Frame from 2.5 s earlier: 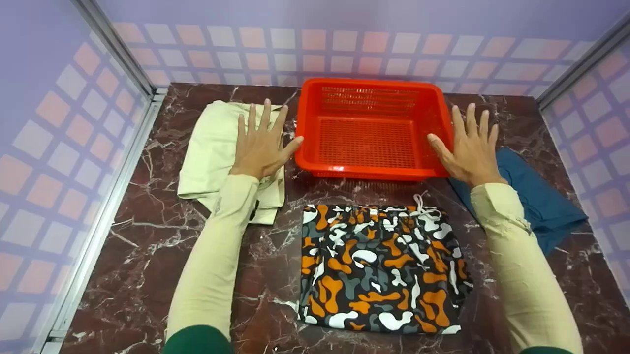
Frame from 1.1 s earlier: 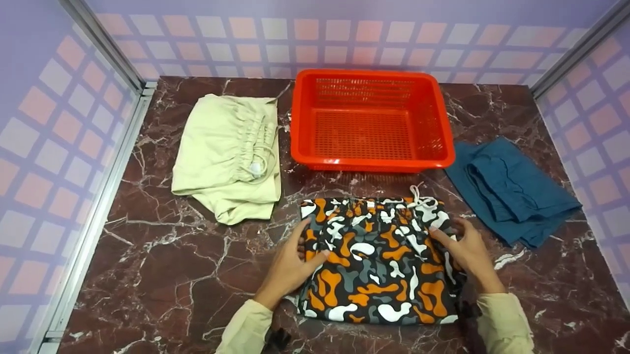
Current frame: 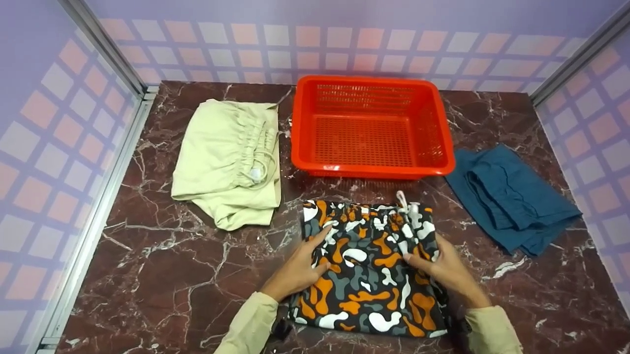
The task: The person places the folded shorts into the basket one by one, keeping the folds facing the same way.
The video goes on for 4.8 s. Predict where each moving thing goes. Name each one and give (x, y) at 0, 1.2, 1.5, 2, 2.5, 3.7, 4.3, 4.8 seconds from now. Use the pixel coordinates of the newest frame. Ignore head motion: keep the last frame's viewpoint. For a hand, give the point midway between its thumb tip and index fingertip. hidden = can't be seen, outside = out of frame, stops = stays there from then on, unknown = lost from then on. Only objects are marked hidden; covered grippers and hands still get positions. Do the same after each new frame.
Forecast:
orange, black and white camouflage shorts: (371, 267) (375, 216) (378, 172) (378, 122) (376, 131) (367, 136) stops
left hand: (327, 240) (320, 185) (324, 141) (330, 94) (330, 107) (353, 150) (353, 150) (286, 136)
right hand: (403, 241) (444, 187) (446, 141) (438, 90) (419, 106) (367, 147) (366, 150) (396, 137)

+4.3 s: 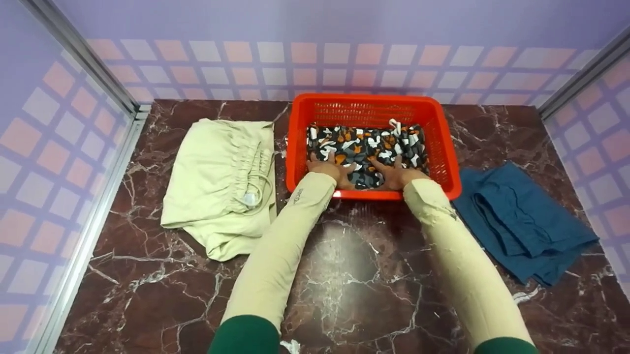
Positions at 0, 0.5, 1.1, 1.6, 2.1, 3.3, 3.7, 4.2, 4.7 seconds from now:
cream shorts: (220, 184) (220, 184) (224, 190) (247, 222) (274, 240) (331, 257) (341, 259) (355, 263) (366, 265)
left hand: (352, 172) (279, 161) (238, 215) (275, 245) (310, 255) (365, 254) (379, 260) (355, 259) (308, 233)
right hand: (367, 171) (397, 161) (415, 224) (402, 235) (405, 239) (386, 244) (386, 247) (405, 245) (427, 238)

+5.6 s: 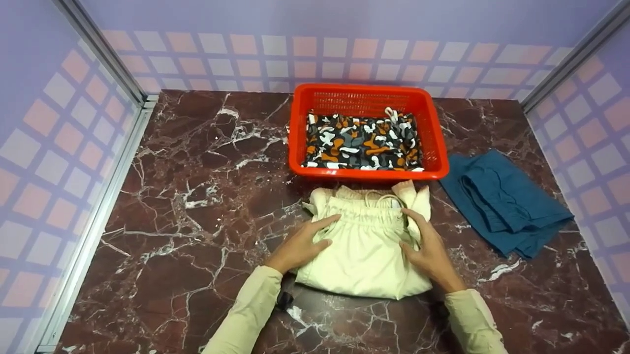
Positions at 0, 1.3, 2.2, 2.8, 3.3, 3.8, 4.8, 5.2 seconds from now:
cream shorts: (366, 242) (382, 149) (365, 138) stops
teal shorts: (503, 202) (503, 202) (503, 202) (503, 202) (503, 202) (503, 202) (487, 217) (455, 231)
left hand: (332, 224) (342, 131) (325, 126) (350, 147) (347, 150) (349, 147) (349, 246) (358, 250)
right hand: (399, 222) (426, 128) (402, 125) (365, 144) (367, 147) unknown

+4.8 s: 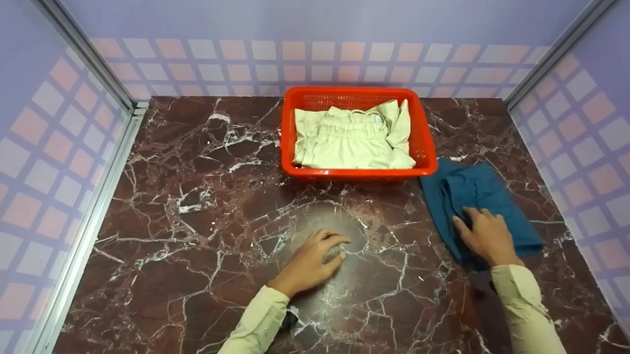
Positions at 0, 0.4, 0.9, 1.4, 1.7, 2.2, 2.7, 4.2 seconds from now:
teal shorts: (476, 210) (446, 225) (413, 234) (389, 241) (379, 245) (368, 243) (361, 244) (357, 127)
left hand: (344, 244) (353, 247) (349, 250) (353, 251) (345, 234) (329, 230) (326, 228) (329, 114)
right hand: (455, 209) (428, 217) (403, 219) (379, 228) (369, 232) (413, 225) (403, 222) (387, 116)

